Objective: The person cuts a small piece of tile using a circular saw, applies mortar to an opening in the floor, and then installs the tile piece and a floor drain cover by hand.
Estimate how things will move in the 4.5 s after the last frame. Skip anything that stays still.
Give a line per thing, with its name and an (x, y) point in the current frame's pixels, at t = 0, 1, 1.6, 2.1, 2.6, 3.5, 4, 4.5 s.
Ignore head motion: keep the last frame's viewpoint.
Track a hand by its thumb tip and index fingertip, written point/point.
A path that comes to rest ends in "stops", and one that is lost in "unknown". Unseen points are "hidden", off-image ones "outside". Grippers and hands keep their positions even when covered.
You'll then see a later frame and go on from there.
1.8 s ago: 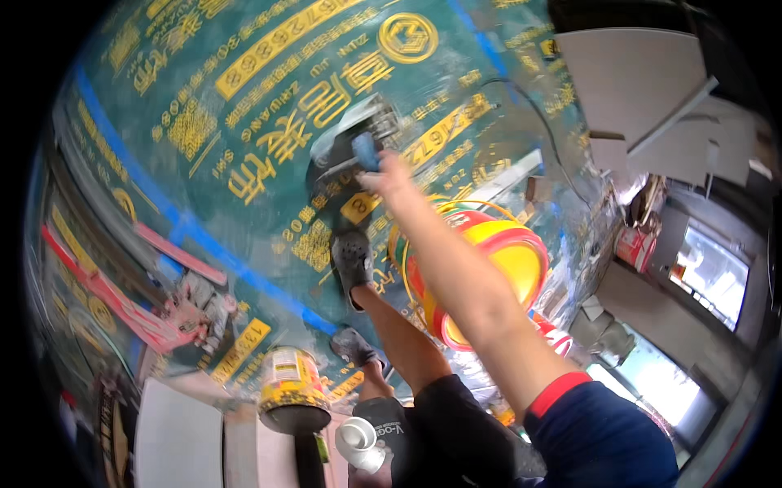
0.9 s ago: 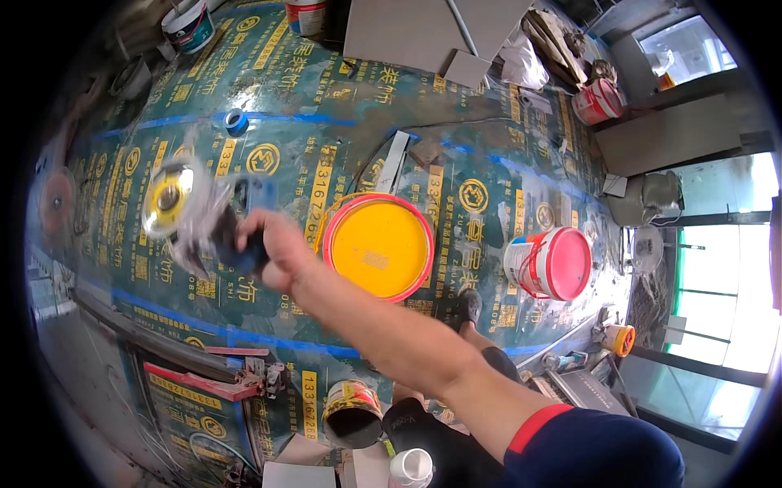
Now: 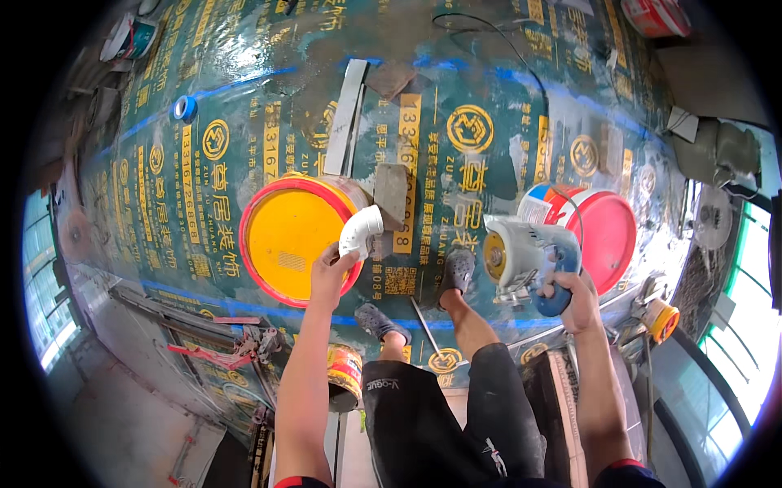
blue and grey circular saw: (532, 262) (414, 249) (406, 273) (401, 265) (396, 267) (394, 269) stops
left hand: (353, 256)/(350, 244) (354, 241)/(352, 228) (360, 235)/(355, 224) (360, 239)/(352, 226) (362, 241)/(353, 227) stops
right hand: (560, 273)/(551, 257) (430, 294)/(431, 274) (417, 307)/(417, 292) (411, 298)/(412, 279) (404, 305)/(408, 290) (404, 306)/(407, 284) stops

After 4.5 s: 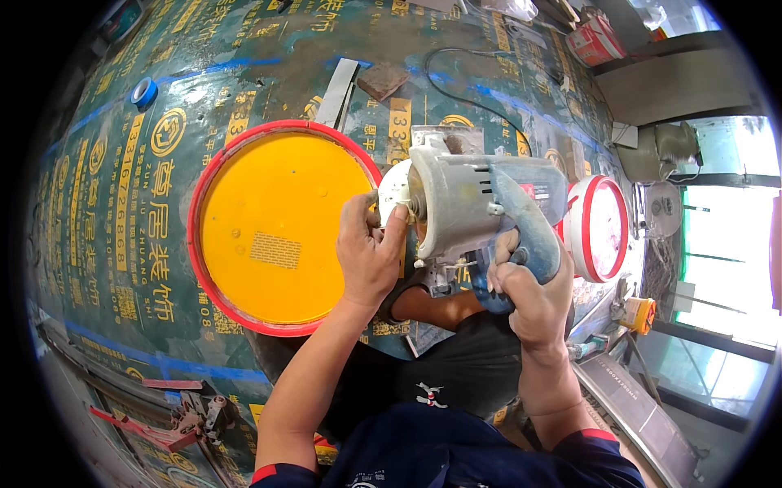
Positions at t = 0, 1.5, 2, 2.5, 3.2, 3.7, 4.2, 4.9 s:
blue and grey circular saw: (483, 213) (499, 206) (492, 207) (489, 209) (482, 198) (475, 181) (531, 173) (539, 190)
white PVC elbow fitting: (395, 192) (392, 209) (393, 209) (394, 211) (397, 210) (394, 208) (388, 199) (384, 219)
left hand: (401, 211)/(381, 201) (399, 228)/(375, 214) (400, 229)/(374, 210) (401, 226)/(379, 209) (404, 229)/(381, 210) (402, 228)/(381, 208) (355, 227)/(344, 193) (367, 223)/(349, 191)
right hand: (507, 265)/(504, 235) (521, 254)/(519, 229) (516, 252)/(513, 226) (517, 256)/(513, 230) (515, 241)/(509, 220) (508, 208)/(506, 194) (563, 215)/(567, 199) (566, 229)/(566, 207)

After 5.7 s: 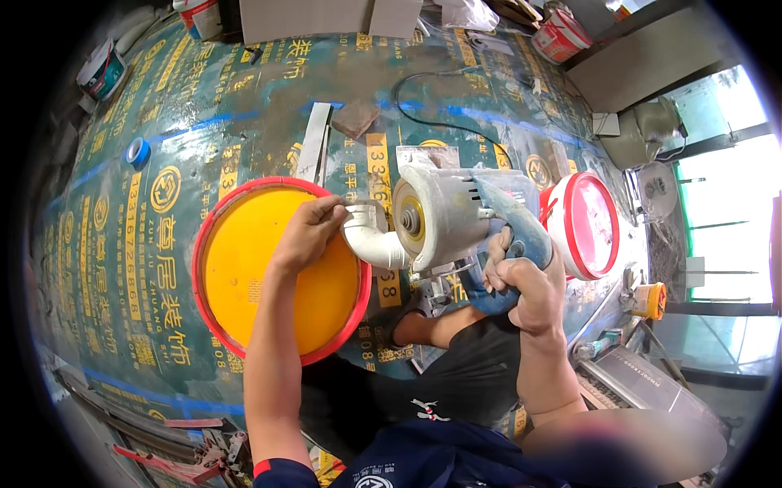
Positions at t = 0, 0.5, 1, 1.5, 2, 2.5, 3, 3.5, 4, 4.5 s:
blue and grey circular saw: (464, 223) (448, 229) (442, 220) (438, 218) (441, 213) (437, 220) (435, 227) (435, 237) (438, 247) (440, 260)
left hand: (345, 209)/(350, 218) (348, 208)/(353, 212) (354, 209)/(358, 216) (356, 209)/(358, 216) (360, 211)/(362, 215) (361, 211)/(359, 217) (363, 210)/(362, 215) (365, 207)/(366, 212) (367, 205)/(365, 212) (361, 207)/(359, 217)
right hand: (507, 267)/(500, 242) (488, 270)/(480, 250) (474, 262)/(469, 234) (472, 256)/(468, 235) (470, 251)/(464, 228) (475, 261)/(465, 236) (474, 264)/(468, 244) (478, 274)/(474, 255) (478, 284)/(476, 264) (486, 292)/(480, 274)

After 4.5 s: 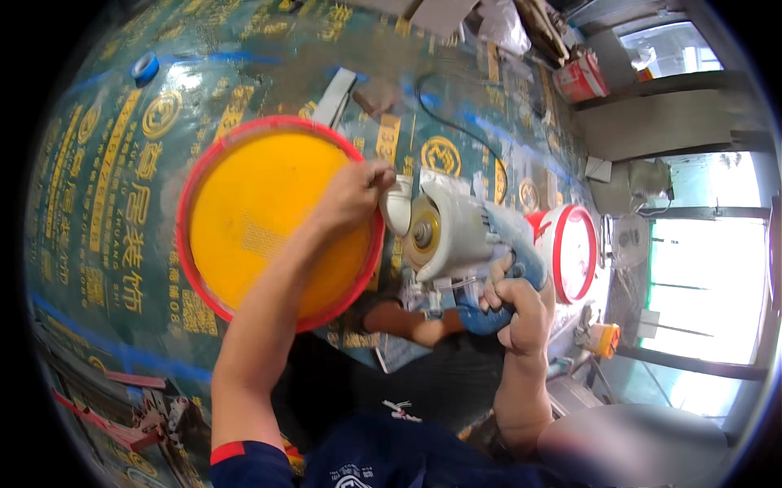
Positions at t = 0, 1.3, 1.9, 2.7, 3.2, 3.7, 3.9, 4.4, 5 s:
blue and grey circular saw: (472, 248) (425, 208) (448, 205) stops
white PVC elbow fitting: (397, 205) (349, 196) (515, 256) (710, 359) (709, 343) (698, 316) (701, 309) (696, 294) (698, 280)
left hand: (390, 179)/(382, 189) (329, 166)/(331, 186) (531, 272)/(519, 255) (710, 352)/(706, 350) (711, 341)/(710, 332) (700, 315)/(694, 314) (703, 305)/(700, 305) (696, 287)/(693, 288) (701, 281)/(696, 275)
right hand: (508, 287)/(505, 269) (455, 185)/(449, 185) (535, 240)/(505, 259) (715, 360)/(708, 362) (710, 352)/(704, 350) (699, 323)/(697, 324) (701, 313)/(698, 314) (699, 295)/(694, 296) (699, 279)/(695, 284)

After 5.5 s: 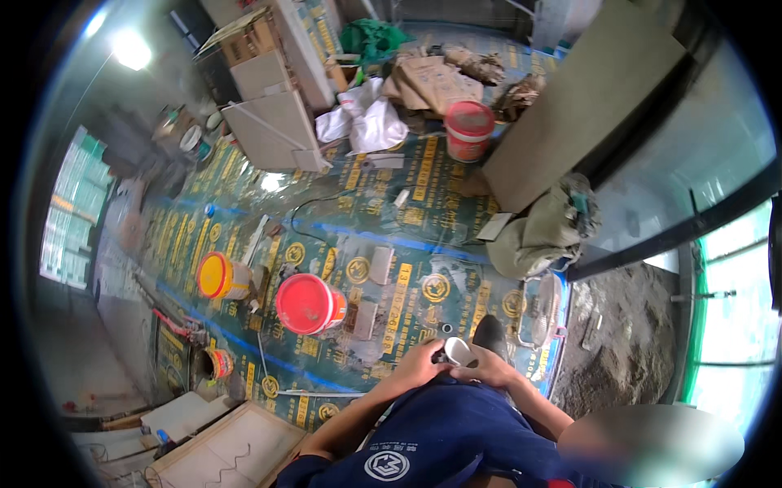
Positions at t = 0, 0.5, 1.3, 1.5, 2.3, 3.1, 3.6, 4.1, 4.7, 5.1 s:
white PVC elbow fitting: (458, 353) (444, 248) (442, 230) (425, 253) (404, 268) (530, 346) (630, 385) (651, 411) (677, 317) (664, 257)
square metal floor drain: (373, 159) (373, 159) (373, 159) (373, 159) (403, 191) (569, 332) (665, 368) (680, 393) (698, 308) (693, 276)
left hand: (450, 364)/(447, 344) (357, 317)/(357, 317) (359, 186)/(358, 187) (370, 179)/(364, 177) (395, 203)/(393, 203) (542, 345)/(548, 337) (640, 384)/(640, 372) (659, 409)/(657, 402) (681, 315)/(683, 312) (664, 253)/(662, 253)
right hand: (453, 372)/(458, 356) (439, 257)/(453, 249) (435, 225)/(443, 235) (414, 248)/(424, 260) (396, 253)/(404, 276) (531, 373)/(528, 370) (596, 431)/(592, 428) (667, 400)/(658, 389) (688, 318)/(684, 315) (685, 281)/(682, 283)

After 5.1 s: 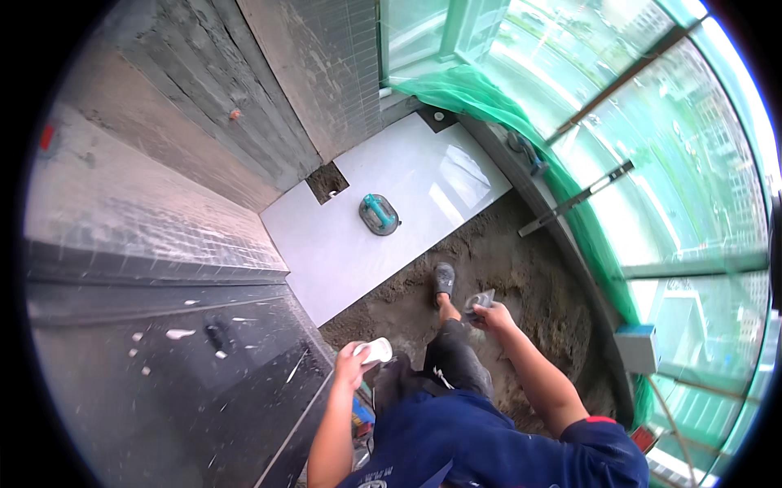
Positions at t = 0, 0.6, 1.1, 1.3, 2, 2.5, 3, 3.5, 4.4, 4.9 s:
white PVC elbow fitting: (374, 351) (356, 275) (325, 244) (327, 259) (323, 192) (327, 195) stops
square metal floor drain: (478, 306) (411, 193) (417, 182) (409, 182) stops
left hand: (369, 348)/(368, 344) (352, 275)/(351, 278) (320, 250)/(317, 250) (323, 259)/(318, 259) (317, 188)/(315, 188) (323, 190)/(320, 190) stops
right hand: (473, 305)/(472, 306) (419, 196)/(419, 200) (420, 186)/(424, 186) (416, 184)/(420, 183) (379, 183)/(387, 170) (381, 182)/(388, 168) unknown

